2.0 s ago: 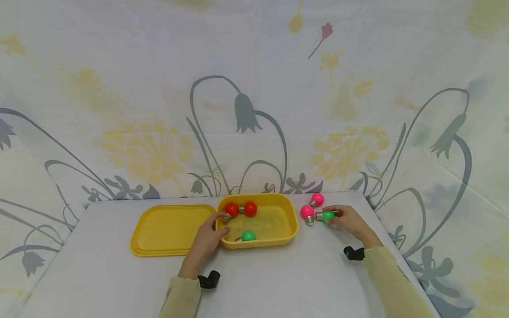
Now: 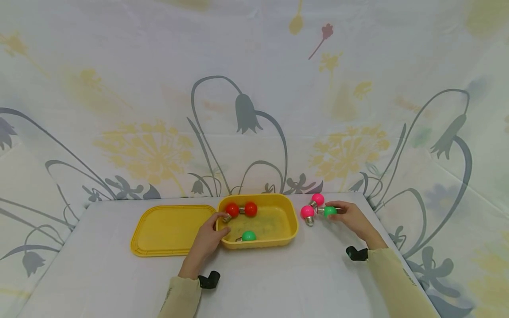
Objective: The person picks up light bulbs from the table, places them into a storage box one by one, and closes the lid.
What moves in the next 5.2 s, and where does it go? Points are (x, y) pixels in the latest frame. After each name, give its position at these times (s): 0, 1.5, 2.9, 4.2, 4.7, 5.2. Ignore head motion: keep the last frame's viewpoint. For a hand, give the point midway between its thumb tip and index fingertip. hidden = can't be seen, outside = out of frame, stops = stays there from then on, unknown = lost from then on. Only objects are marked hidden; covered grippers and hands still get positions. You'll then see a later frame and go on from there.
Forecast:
green light bulb: (328, 211) (319, 207) (308, 208) (293, 212) (287, 212) (282, 212)
right hand: (328, 210) (319, 205) (308, 206) (294, 213) (287, 213) (282, 213)

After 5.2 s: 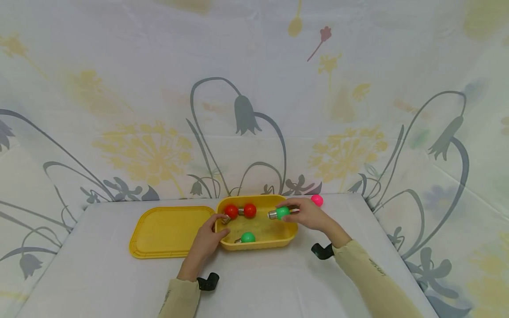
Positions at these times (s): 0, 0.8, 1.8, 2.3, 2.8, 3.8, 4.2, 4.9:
green light bulb: (281, 213) (273, 212) (266, 210) (262, 208) (260, 207) (251, 210) (247, 212) (243, 218)
right hand: (281, 214) (274, 212) (266, 209) (264, 207) (262, 206) (252, 208) (249, 210) (244, 215)

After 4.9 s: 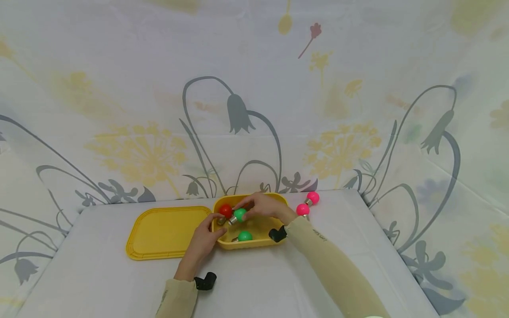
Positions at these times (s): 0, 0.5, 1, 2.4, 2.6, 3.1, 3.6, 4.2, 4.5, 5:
green light bulb: (239, 216) (237, 223) (237, 226) (235, 227) (235, 228) (230, 226) stops
right hand: (241, 214) (239, 222) (238, 225) (236, 224) (236, 222) (237, 221) (238, 220) (239, 220) (240, 219) (246, 216)

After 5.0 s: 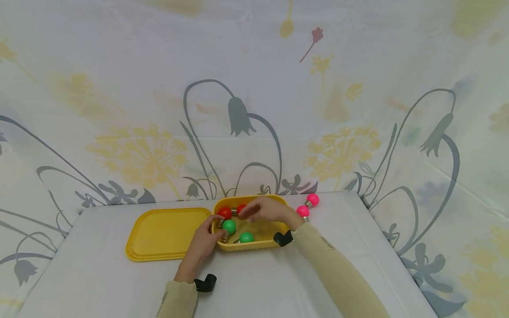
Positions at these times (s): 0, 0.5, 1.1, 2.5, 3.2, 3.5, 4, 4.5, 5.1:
right hand: (246, 218) (255, 215) (269, 209) (305, 205) (304, 213) stops

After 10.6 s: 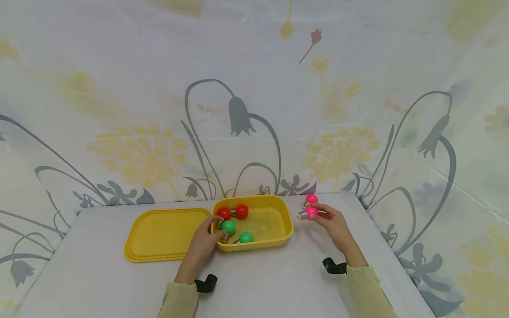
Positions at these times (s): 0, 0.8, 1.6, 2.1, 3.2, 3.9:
pink light bulb: (310, 213) (303, 208) (295, 210) (289, 211) (277, 210) (274, 206)
right hand: (312, 209) (305, 205) (297, 208) (289, 208) (278, 207) (275, 203)

